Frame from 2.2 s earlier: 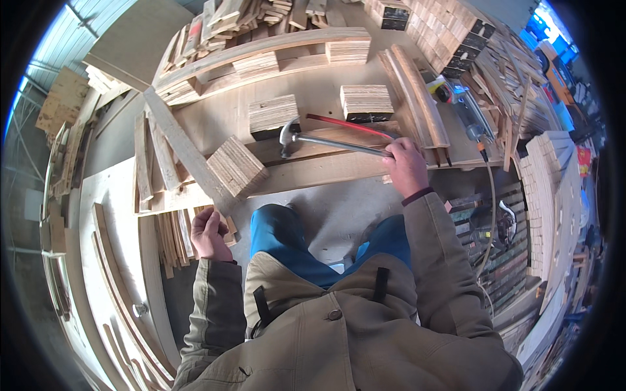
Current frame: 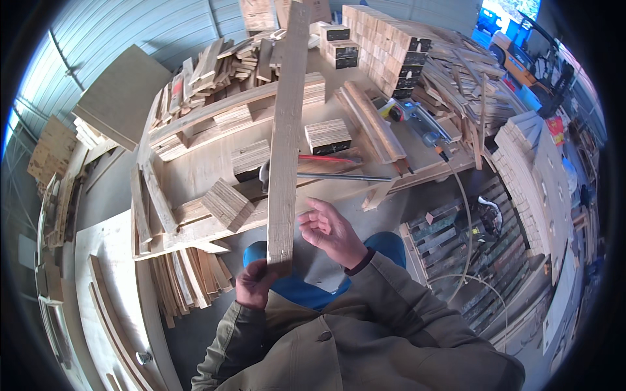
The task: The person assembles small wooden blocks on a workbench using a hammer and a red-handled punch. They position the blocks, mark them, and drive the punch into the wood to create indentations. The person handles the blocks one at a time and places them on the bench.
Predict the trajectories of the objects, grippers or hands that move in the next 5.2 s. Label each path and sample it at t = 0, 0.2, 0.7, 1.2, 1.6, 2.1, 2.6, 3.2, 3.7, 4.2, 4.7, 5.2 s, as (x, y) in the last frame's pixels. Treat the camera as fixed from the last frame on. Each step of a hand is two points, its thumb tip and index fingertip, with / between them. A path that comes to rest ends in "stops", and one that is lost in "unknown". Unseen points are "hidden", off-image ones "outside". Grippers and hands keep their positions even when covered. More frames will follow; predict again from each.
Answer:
long wooden slat: (287, 132) (349, 162) (359, 190) (365, 190) (336, 170) (158, 217) (145, 288) (160, 283) (160, 284) (160, 284) hidden hidden
left hand: (275, 275)/(271, 261) (286, 283)/(285, 270) (292, 282)/(291, 271) (299, 287)/(296, 268) (300, 287)/(278, 254) (211, 285)/(189, 279) (198, 335)/(189, 339) (183, 304)/(161, 309) (238, 323)/(233, 321) (190, 277)/(182, 277) (177, 220)/(151, 218) (151, 228)/(149, 228)
right hand: (305, 231)/(307, 202) (308, 225)/(313, 200) (350, 217)/(349, 215) (341, 225)/(340, 223) (315, 232)/(314, 222) (310, 239)/(307, 227) (339, 250)/(338, 244) (334, 257)/(334, 251) (333, 260)/(332, 253) (333, 260)/(333, 254) (342, 256)/(342, 249) (344, 254)/(343, 248)

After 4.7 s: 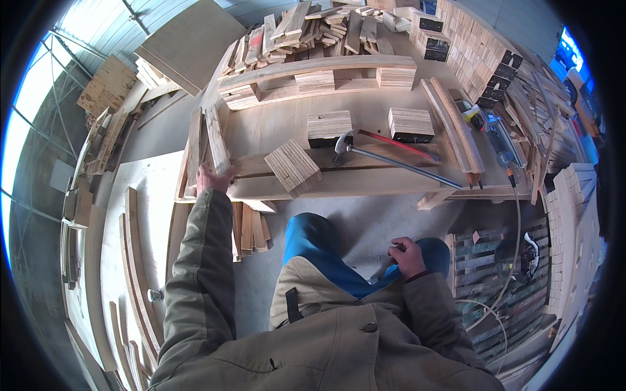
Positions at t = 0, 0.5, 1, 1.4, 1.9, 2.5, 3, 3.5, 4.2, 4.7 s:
short wooden slat with a knot: (216, 140) (208, 146) (220, 161) (329, 223) (354, 239) (345, 212) (340, 211) (341, 208) (349, 209) (352, 203)
orange-handled pliers: (474, 179) (474, 179) (474, 179) (474, 179) (474, 179) (474, 179) (474, 179) (474, 179) (469, 153) (478, 168)
small stack of wooden slats: (457, 123) (457, 123) (457, 123) (457, 123) (457, 123) (457, 123) (457, 123) (446, 121) (440, 125) (440, 125)
left hand: (232, 171)/(205, 164) (202, 174)/(200, 173) (191, 224)/(197, 211) (237, 225)/(245, 207) (301, 217)/(304, 191) (371, 247)/(369, 226) (356, 246)/(354, 231) (355, 246)/(355, 232) (362, 249)/(360, 232) (366, 250)/(363, 234)
right hand: (390, 250)/(392, 243) (392, 248)/(393, 242) (392, 245)/(393, 240) (429, 232)/(415, 228) (391, 257)/(387, 256) (394, 241)/(393, 237) (478, 184)/(489, 179) (455, 164)/(469, 151) (466, 170)/(475, 162) (480, 184)/(485, 180)

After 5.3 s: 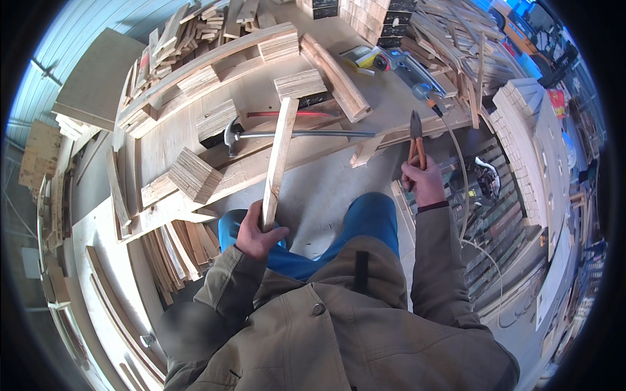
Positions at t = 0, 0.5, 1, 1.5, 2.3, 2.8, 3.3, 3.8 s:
short wooden slat with a knot: (279, 161) (304, 192) (322, 195) (324, 197) (325, 197) (323, 202) stops
orange-handled pliers: (417, 142) (351, 193) (352, 191) (349, 190) (346, 190) (344, 195) (348, 195) (356, 198)
left hand: (285, 232)/(272, 204) (301, 255)/(295, 230) (311, 253)/(309, 233) (315, 251)/(312, 230) (317, 250)/(315, 232) (315, 262)/(313, 237) (314, 266)/(316, 239) (314, 268)/(316, 243)
right hand: (404, 165)/(410, 164) (345, 224)/(348, 217) (341, 219)/(344, 212) (333, 214)/(333, 207) (329, 212)/(331, 208) (326, 217)/(330, 211) (330, 223)/(335, 217) (342, 229)/(346, 223)

